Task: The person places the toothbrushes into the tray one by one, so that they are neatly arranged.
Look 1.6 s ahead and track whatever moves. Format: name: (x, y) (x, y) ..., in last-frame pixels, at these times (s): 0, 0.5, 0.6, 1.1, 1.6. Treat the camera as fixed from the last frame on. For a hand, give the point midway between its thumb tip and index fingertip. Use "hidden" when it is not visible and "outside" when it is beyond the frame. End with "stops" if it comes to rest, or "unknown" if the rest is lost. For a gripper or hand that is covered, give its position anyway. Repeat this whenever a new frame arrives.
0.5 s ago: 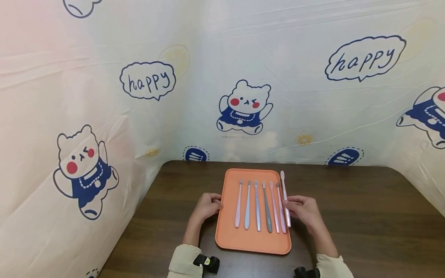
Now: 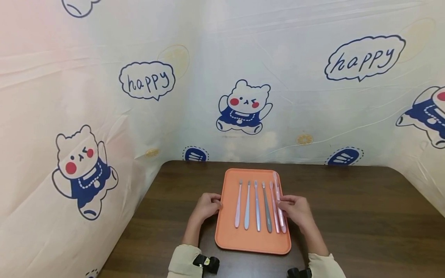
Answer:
pale pink toothbrush: (278, 200) (275, 201) (274, 201) (269, 205) (264, 205)
right hand: (272, 201) (268, 203) (267, 204) (263, 206) (258, 206)

